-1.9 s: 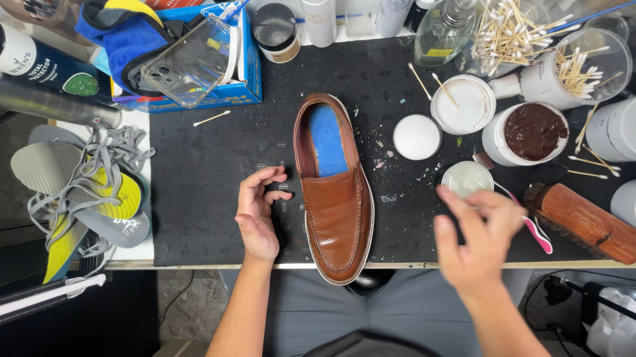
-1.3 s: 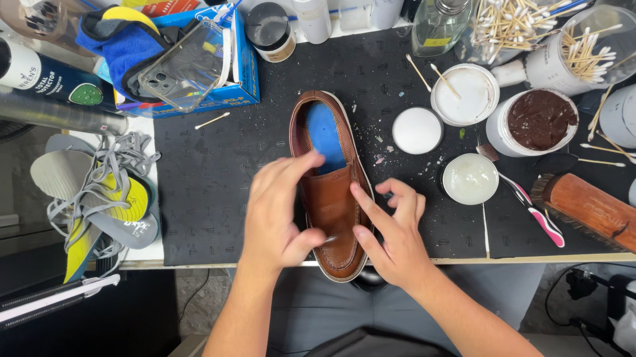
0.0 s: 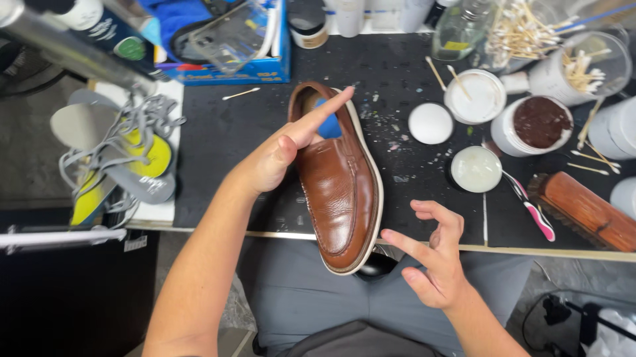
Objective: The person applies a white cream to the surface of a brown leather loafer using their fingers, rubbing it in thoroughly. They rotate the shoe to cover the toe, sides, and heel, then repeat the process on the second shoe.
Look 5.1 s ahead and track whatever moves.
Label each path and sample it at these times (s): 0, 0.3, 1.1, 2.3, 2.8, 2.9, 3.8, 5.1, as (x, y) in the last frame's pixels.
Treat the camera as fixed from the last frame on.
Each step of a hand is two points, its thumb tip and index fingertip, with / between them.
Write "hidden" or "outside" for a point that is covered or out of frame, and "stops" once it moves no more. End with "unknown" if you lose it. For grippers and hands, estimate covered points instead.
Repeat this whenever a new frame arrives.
brown leather loafer with blue insole: (336, 178) (323, 193) (329, 180) (331, 177) (331, 175) (329, 174) (331, 178) (339, 187)
left hand: (270, 147)/(348, 92) (238, 166)/(329, 105) (280, 177)/(331, 103) (285, 179)/(329, 105) (283, 177)/(324, 105) (263, 170)/(318, 102) (252, 169)/(316, 101) (260, 174)/(329, 101)
right hand: (404, 269)/(388, 232) (362, 238)/(345, 206) (371, 230)/(356, 205) (383, 208)/(372, 187) (378, 233)/(369, 208) (377, 212)/(365, 186) (367, 217)/(358, 172) (385, 191)/(367, 164)

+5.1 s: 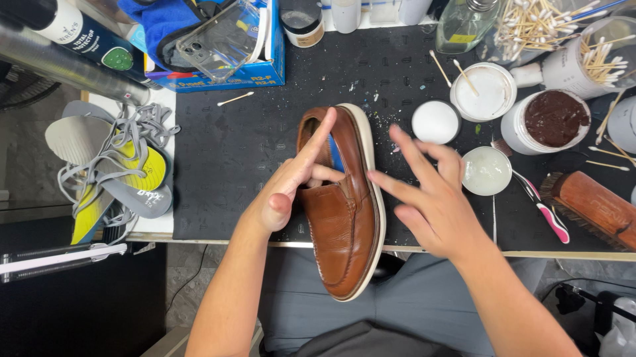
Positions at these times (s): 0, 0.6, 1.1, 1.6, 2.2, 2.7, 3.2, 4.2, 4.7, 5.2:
brown leather loafer with blue insole: (342, 200) (325, 168) (335, 171) (331, 167) (332, 170) (334, 169) (336, 174) (297, 133) stops
brown leather loafer with blue insole: hidden hidden hidden hidden hidden hidden hidden hidden outside (286, 43)
left hand: (256, 204)/(328, 110) (298, 170)/(279, 117) (231, 159)/(270, 90) (220, 139)/(279, 83) (224, 155)/(267, 82) (232, 157)/(271, 85) (232, 175)/(279, 90) (227, 179)/(206, 109) outside unknown
right hand: (391, 205)/(370, 176) (421, 242)/(418, 218) (436, 222)/(446, 182) (416, 182)/(414, 137) (382, 206)/(374, 167) (404, 190)/(397, 158) (423, 178)/(423, 140) (421, 232)/(442, 201) (417, 229)/(442, 198) (429, 223)/(458, 192)

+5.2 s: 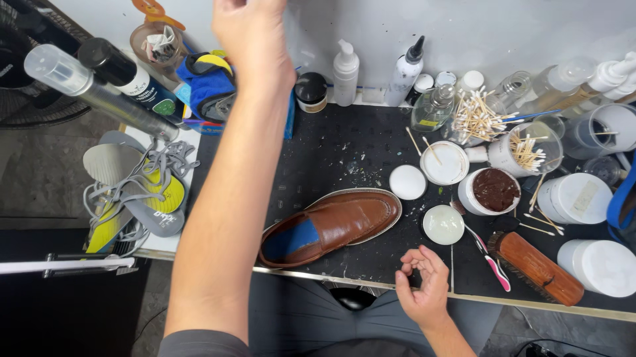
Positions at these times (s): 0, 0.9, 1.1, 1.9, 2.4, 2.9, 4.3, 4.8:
brown leather loafer with blue insole: (297, 115) (274, 266) (308, 264) (322, 233) (314, 232) (314, 233) (356, 281) (365, 280)
right hand: (399, 272)/(423, 247) (332, 229)/(328, 220) (375, 229)/(383, 210) (396, 228)/(410, 189) (411, 212)/(415, 176) (428, 216)/(425, 179) (444, 248)/(444, 231) (395, 288)/(384, 262)

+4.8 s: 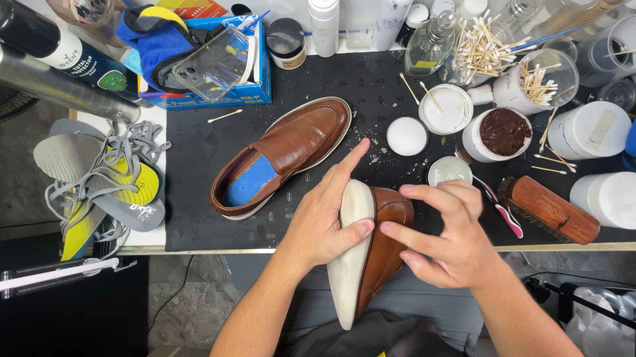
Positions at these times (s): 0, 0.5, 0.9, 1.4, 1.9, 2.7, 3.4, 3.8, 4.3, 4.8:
brown leather loafer with blue insole: (373, 250) (365, 252) (365, 249) (363, 248) (361, 254) (355, 256) (360, 246) (361, 244) (365, 250) (367, 234)
left hand: (372, 227)/(361, 142) (376, 225)/(366, 143) (371, 217)/(364, 141) (369, 210)/(362, 134) (362, 206)/(361, 132) (364, 210)/(367, 133) (356, 178)/(355, 120) (345, 169)/(344, 118) (357, 174)/(355, 124) (350, 159)/(348, 111)
right hand: (406, 252)/(392, 227) (396, 247)/(383, 220) (393, 261)/(377, 236) (386, 268)/(372, 249) (400, 237)/(387, 206) (399, 237)/(379, 202) (392, 274)/(369, 239) (392, 287)/(368, 246) (415, 216)/(387, 168) (393, 302)/(366, 267)

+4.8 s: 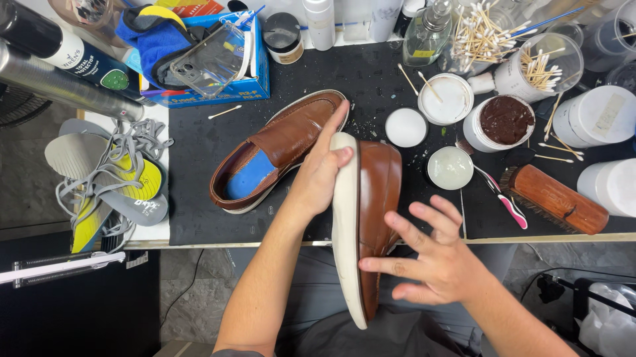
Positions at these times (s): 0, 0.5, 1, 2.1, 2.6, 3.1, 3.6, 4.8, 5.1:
brown leather loafer with blue insole: (366, 226) (374, 236) (373, 207) (368, 202) (368, 202) (369, 200) (351, 188) (357, 194) (356, 194)
left hand: (347, 151)/(346, 103) (367, 172)/(363, 108) (349, 119)/(355, 80) (335, 96)/(371, 77) (334, 101)/(371, 79) (332, 110)/(347, 87) (319, 103)/(332, 84) (333, 111)/(341, 91) (333, 111)/(340, 92)
right hand: (391, 293)/(364, 259) (408, 210)/(388, 166) (391, 308)/(367, 269) (388, 321)/(357, 279) (382, 268)/(361, 235) (402, 267)/(387, 241) (446, 195)/(446, 174) (355, 270)/(339, 249) (362, 266)/(346, 241)

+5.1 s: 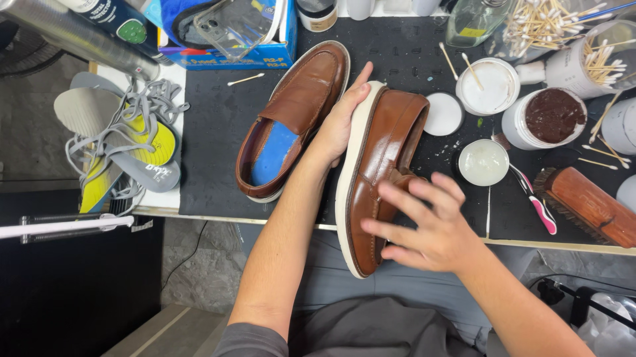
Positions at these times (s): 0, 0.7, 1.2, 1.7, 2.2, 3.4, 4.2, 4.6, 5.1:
left hand: (364, 84)/(371, 64) (366, 84)/(365, 67) (371, 84)/(371, 58) (381, 109)/(388, 80) (376, 106)/(385, 82) (367, 100)/(378, 77) (358, 101)/(368, 75) (364, 102)/(374, 73) (373, 101)/(379, 72)
right hand: (383, 252)/(369, 226) (417, 240)/(407, 210) (377, 253)/(361, 228) (386, 251)/(370, 220) (372, 252)/(357, 217) (373, 257)/(358, 218) (384, 295)/(366, 267) (373, 221)/(362, 176) (371, 215)/(362, 182)

